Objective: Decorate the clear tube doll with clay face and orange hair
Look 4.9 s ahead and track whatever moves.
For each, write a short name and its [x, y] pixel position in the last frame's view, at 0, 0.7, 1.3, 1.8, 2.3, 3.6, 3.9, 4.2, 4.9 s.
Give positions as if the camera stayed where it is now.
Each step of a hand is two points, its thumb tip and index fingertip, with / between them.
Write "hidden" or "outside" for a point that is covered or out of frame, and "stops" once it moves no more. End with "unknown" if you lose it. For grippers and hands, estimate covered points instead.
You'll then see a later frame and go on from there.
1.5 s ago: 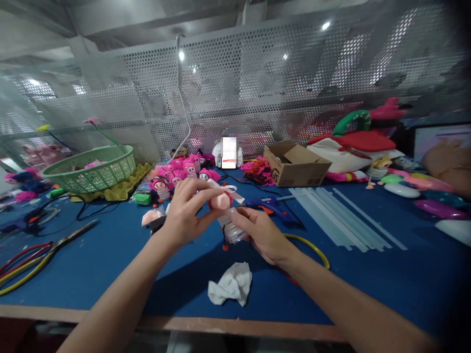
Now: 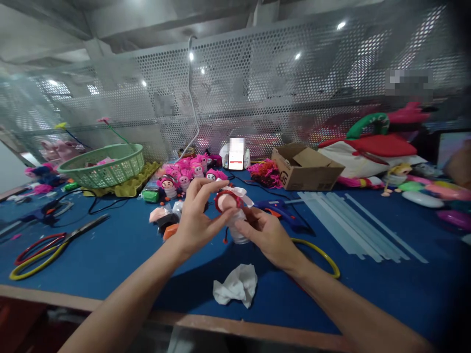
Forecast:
tube doll with clay face and orange hair: [233, 214] [239, 207] [243, 208] [244, 212] [244, 216] [243, 207] [239, 213] [237, 215] [236, 216]
left hand: [233, 207]/[229, 184] [234, 208]/[221, 195] [248, 223]/[236, 209] [251, 227]/[239, 217] [251, 230]/[240, 220] [251, 225]/[237, 210] [225, 200]/[222, 200] [230, 205]/[224, 205] [238, 212]/[224, 201]
right hand: [234, 222]/[230, 213] [239, 214]/[235, 204] [249, 205]/[254, 181] [256, 206]/[249, 190] [256, 208]/[245, 194] [239, 212]/[235, 207] [235, 218]/[230, 210] [234, 221]/[227, 211] [232, 224]/[229, 217]

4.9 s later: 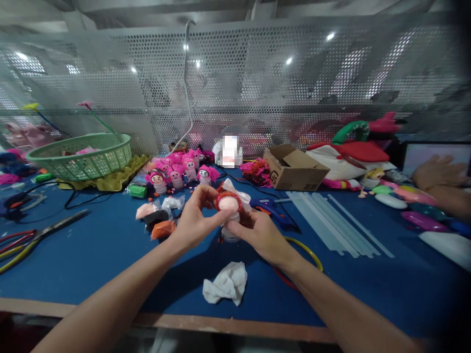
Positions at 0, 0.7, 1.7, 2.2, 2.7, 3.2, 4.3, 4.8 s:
left hand: [232, 210]/[218, 199] [231, 207]/[220, 200] [234, 211]/[225, 198] [235, 211]/[229, 196] [235, 211]/[230, 196] [217, 203]/[223, 187] [225, 232]/[234, 189] [233, 241]/[238, 205]

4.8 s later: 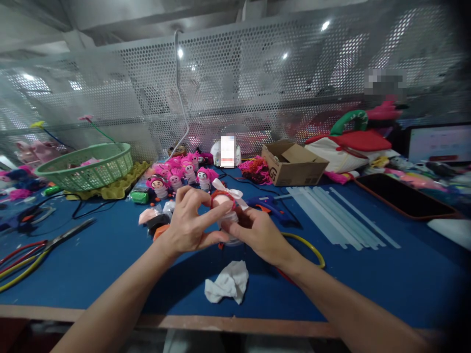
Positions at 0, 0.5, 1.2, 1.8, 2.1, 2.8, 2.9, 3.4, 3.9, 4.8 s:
tube doll with clay face and orange hair: [227, 216] [229, 214] [228, 215] [233, 202] [234, 205] [238, 209] [238, 210] stops
left hand: [227, 240]/[232, 204] [220, 204]/[216, 184] [217, 203]/[219, 188] [241, 222]/[230, 208] [243, 224]/[233, 211] [246, 230]/[234, 216] stops
right hand: [223, 223]/[221, 219] [226, 217]/[221, 215] [224, 219]/[219, 214] [231, 208]/[230, 206] [246, 193]/[250, 178] [242, 199]/[245, 182] stops

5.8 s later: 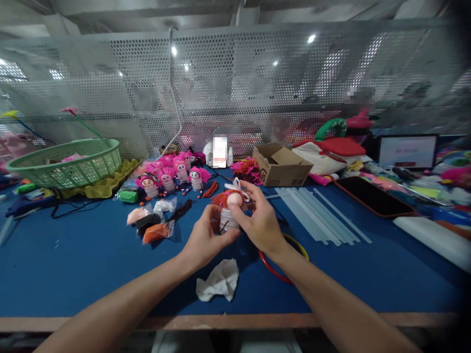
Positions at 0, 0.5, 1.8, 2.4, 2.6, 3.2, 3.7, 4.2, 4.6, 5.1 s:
tube doll with clay face and orange hair: [231, 212] [231, 210] [231, 210] [228, 206] [222, 200] [223, 206] stops
left hand: [239, 231]/[226, 216] [240, 229]/[227, 216] [240, 230]/[229, 215] [238, 226]/[225, 211] [233, 220]/[217, 206] [223, 194]/[216, 186] [225, 197]/[217, 186] [227, 195]/[218, 184] [202, 180]/[216, 184] [212, 196]/[206, 182]
right hand: [232, 204]/[238, 182] [235, 199]/[238, 183] [239, 196]/[240, 181] [244, 189]/[243, 181] [228, 202]/[223, 199] [220, 212]/[216, 211] [218, 216]/[218, 215] [218, 218]/[216, 215] [222, 212]/[216, 206] [217, 216]/[219, 210]

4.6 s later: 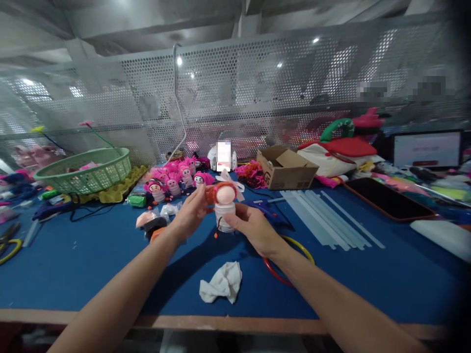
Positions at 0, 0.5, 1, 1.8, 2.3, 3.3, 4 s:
tube doll with clay face and orange hair: [225, 207] [224, 210] [222, 211] [228, 207] [224, 221] [221, 219] [217, 214]
plastic bag of black clay: [155, 226] [155, 226] [155, 226] [155, 226] [155, 226] [159, 222] [199, 214]
left hand: [204, 184]/[218, 188] [213, 199]/[207, 186] [224, 206]/[213, 188] [203, 187]/[199, 181] [161, 208]/[162, 207] [158, 226]/[155, 223] [202, 224]/[204, 210]
right hand: [223, 215]/[218, 210] [219, 219]/[221, 213] [217, 221]/[218, 215] [224, 215]/[221, 208] [219, 234]/[220, 220] [218, 229]/[222, 219] [228, 217]/[226, 217]

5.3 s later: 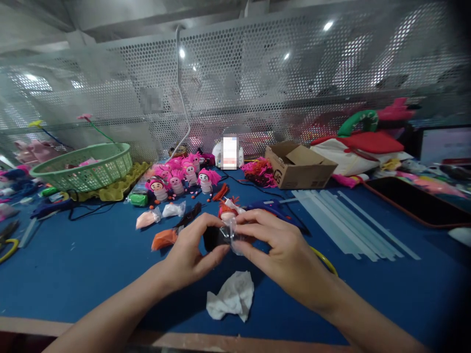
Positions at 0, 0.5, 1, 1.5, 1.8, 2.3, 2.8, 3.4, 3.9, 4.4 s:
plastic bag of black clay: [219, 236] [215, 254] [213, 259] [215, 255] [215, 254] [217, 254] [217, 255] [208, 245] [159, 224] [156, 229]
small pinch of black clay: hidden hidden hidden hidden hidden hidden hidden [237, 234] [245, 227] hidden
left hand: [224, 247]/[226, 231] [225, 266]/[225, 253] [221, 270]/[221, 256] [222, 265]/[221, 252] [220, 262]/[220, 249] [221, 263]/[220, 250] [223, 263]/[221, 249] [210, 250]/[206, 235] [172, 220]/[170, 211] [233, 238]/[225, 213]
right hand: [239, 239]/[228, 233] [239, 249]/[233, 257] [235, 252]/[231, 259] [232, 246]/[234, 253] [234, 235]/[229, 243] [232, 246]/[231, 251] [233, 251]/[229, 250] [239, 234]/[236, 230] [248, 230]/[244, 227] [253, 249]/[249, 254]

